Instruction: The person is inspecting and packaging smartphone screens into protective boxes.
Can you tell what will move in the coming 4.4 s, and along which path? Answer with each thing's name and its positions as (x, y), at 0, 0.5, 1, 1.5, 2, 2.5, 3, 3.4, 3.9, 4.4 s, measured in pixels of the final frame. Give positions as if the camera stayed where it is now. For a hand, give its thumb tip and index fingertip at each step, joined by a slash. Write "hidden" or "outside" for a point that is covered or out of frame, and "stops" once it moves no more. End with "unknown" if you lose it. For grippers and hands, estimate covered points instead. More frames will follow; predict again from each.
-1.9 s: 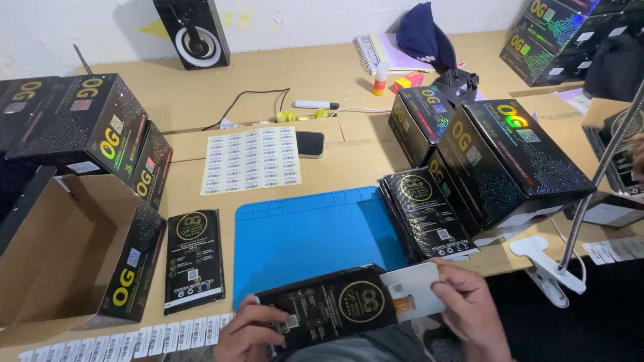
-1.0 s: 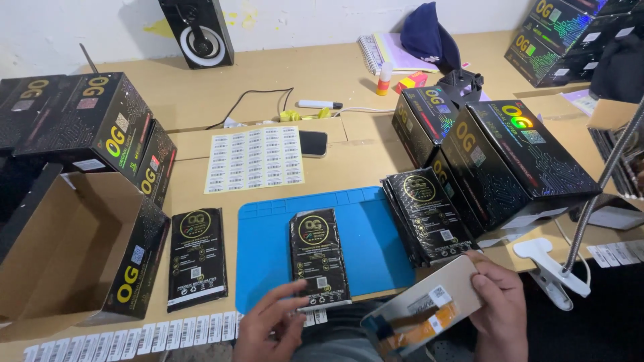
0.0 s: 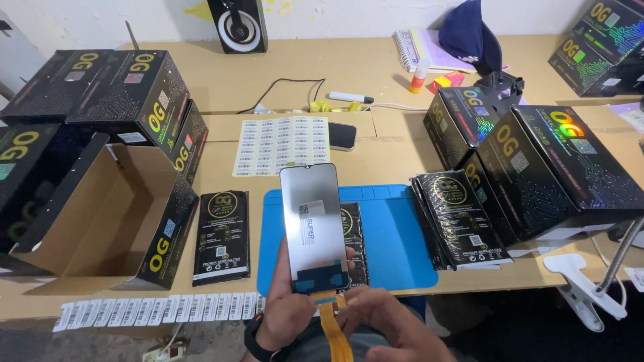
phone screen with orange flex cable: (314, 229) (311, 228) (304, 226) (338, 244) (345, 246) (341, 246) (334, 242) (332, 240) stops
left hand: (318, 303)/(311, 227) (314, 290)/(306, 220) (311, 295)/(301, 217) (353, 301)/(331, 239) (360, 291)/(334, 245) (347, 292)/(322, 245) (340, 285)/(318, 241) (342, 284)/(315, 243) (340, 285)/(313, 243) (338, 282)/(309, 243)
right hand: (364, 346)/(349, 304) (355, 352)/(326, 333) outside (358, 311)/(358, 291) (366, 303)/(362, 284) (365, 293)/(372, 245) (340, 302)/(363, 232) (340, 302)/(359, 235) (341, 300)/(356, 235) (353, 293)/(357, 238)

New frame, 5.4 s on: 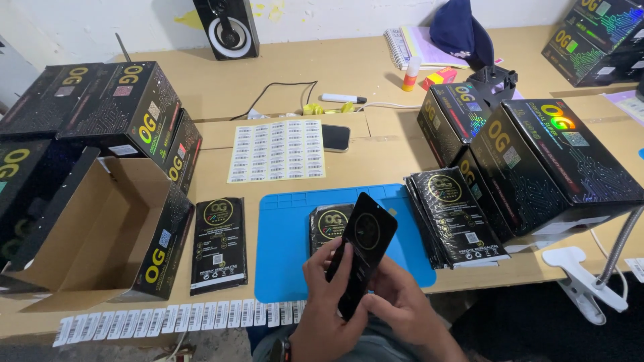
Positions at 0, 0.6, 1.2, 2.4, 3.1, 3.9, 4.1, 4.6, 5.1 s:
phone screen with orange flex cable: (362, 251) (393, 252) (390, 250) (333, 213) (343, 220) (370, 233) (368, 234) (373, 238) (364, 231)
left hand: (367, 294)/(351, 244) (362, 304)/(364, 285) (367, 300)/(370, 279) (325, 268)/(329, 243) (337, 278)/(325, 286) (345, 289)/(349, 268) (346, 286)/(349, 274) (349, 288)/(353, 265) (350, 283)/(349, 260)
right hand: (361, 291)/(348, 253) (387, 278)/(387, 275) (442, 209)/(448, 207) outside outside (350, 334)/(333, 290) (363, 306)/(347, 272) (393, 243)/(393, 223) (391, 267)/(364, 275)

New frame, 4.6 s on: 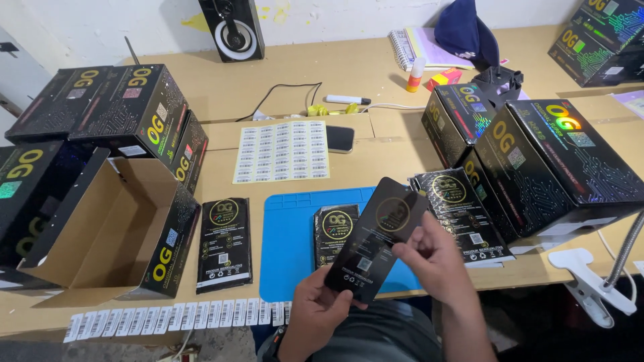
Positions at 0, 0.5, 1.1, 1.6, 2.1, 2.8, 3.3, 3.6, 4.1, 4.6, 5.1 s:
phone screen with orange flex cable: (377, 239) (368, 232) (381, 240) (345, 238) (318, 234) (330, 240) (317, 233) (326, 236) (325, 237) (313, 239) (317, 238)
white barcode sticker: hidden hidden hidden hidden (341, 311) (341, 311) (341, 311) (341, 311) (352, 311) (364, 311) (378, 311)
left hand: (353, 289)/(357, 266) (353, 284)/(353, 261) (362, 289)/(346, 245) (373, 285)/(347, 232) (318, 274)/(332, 250) (334, 283)/(345, 250) (326, 270)/(342, 242) (333, 274)/(349, 248) (337, 280)/(343, 247) (329, 280)/(323, 243) (330, 279)/(332, 243)
right hand: (397, 245)/(397, 224) (395, 269)/(367, 277) (370, 274)/(368, 255) (351, 294)/(342, 238) (372, 293)/(354, 279) (376, 286)/(370, 279) (383, 327)/(372, 322) (408, 320)/(384, 321) (405, 310)/(366, 287) (377, 339)/(340, 315) (432, 329)/(391, 322)

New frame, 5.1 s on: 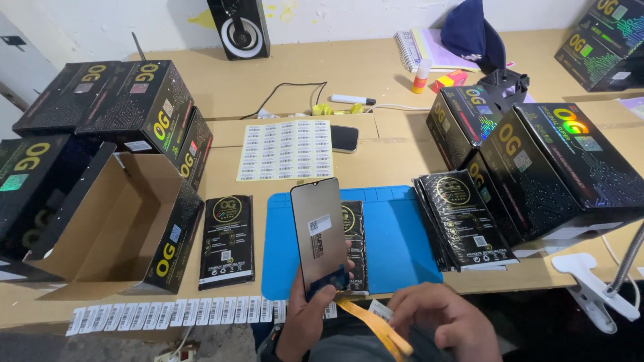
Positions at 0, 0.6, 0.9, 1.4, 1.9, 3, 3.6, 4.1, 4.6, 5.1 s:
phone screen with orange flex cable: (320, 237) (360, 257) (364, 259) (364, 260) (364, 260) (362, 258) (370, 259) (355, 253) (348, 237) (350, 240)
white barcode sticker: (380, 311) (377, 247) (375, 240) (376, 234) (376, 230) (371, 229) (383, 234) (361, 226) (350, 212) (353, 212)
left hand: (333, 278)/(335, 243) (360, 296)/(364, 266) (365, 297)/(370, 266) (369, 297)/(370, 265) (356, 290)/(347, 260) (349, 290)/(345, 259) (355, 293)/(350, 264) (342, 288)/(337, 259) (347, 279)/(344, 247) (359, 281)/(355, 245)
right hand: (434, 330)/(393, 323) (383, 257)/(387, 253) (377, 248)/(386, 247) (373, 241)/(386, 243) (373, 235)/(385, 236) (381, 230)/(404, 226) (382, 236)/(394, 210) (378, 290)/(355, 243) (366, 296)/(360, 245) (371, 268)/(369, 237)

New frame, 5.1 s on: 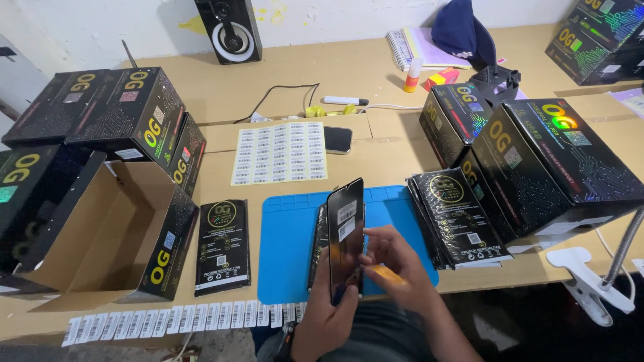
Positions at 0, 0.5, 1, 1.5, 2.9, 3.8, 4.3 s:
phone screen with orange flex cable: (345, 239) (400, 233) (415, 251) (412, 253) (432, 244) hidden hidden
black OG screen pouch: (319, 249) (319, 249) (349, 236) (351, 256) (330, 284) (360, 278) (390, 262)
left hand: (355, 280)/(350, 244) (366, 276)/(377, 237) (365, 285)/(344, 232) (351, 290)/(334, 234) (347, 306)/(345, 243) (374, 305)/(344, 233) (342, 294)/(316, 225)
right hand: (366, 267)/(363, 236) (392, 265)/(381, 238) (407, 261)/(408, 226) (406, 264)/(405, 230) (414, 255)/(428, 215) (405, 302)/(399, 219) (398, 294)/(394, 280)

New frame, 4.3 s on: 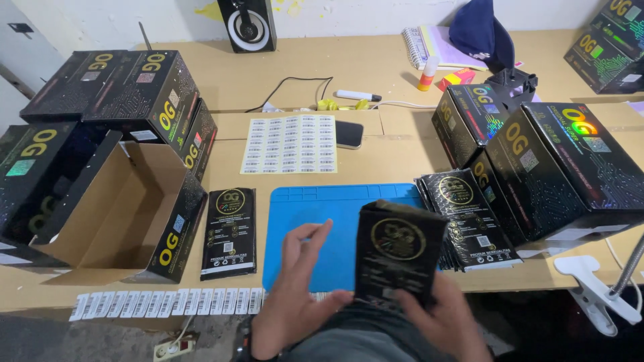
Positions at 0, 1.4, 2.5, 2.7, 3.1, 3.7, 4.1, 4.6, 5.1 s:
black OG screen pouch: (397, 258) (462, 217) (467, 212) stops
black OG screen pouch: hidden (237, 227) (355, 280) (381, 285) (383, 292) (385, 294) (381, 298) (308, 267) (262, 250)
phone screen with orange flex cable: hidden hidden hidden hidden hidden hidden hidden (435, 267) (412, 293)
left hand: (348, 288)/(324, 219) (254, 257)/(238, 225) (329, 317)/(351, 298) (359, 321)/(378, 302) (368, 324)/(377, 278) (359, 316)/(379, 282) (359, 319)/(381, 286) (306, 301)/(307, 251) (343, 298)/(383, 271)
right hand: (402, 292)/(398, 278) (455, 262)/(487, 225) (435, 297)/(438, 272) (440, 288)/(455, 280) (442, 286)/(438, 286) (428, 291)/(413, 277) (417, 297)/(407, 279) (482, 274)/(492, 289) (460, 258)/(472, 271)

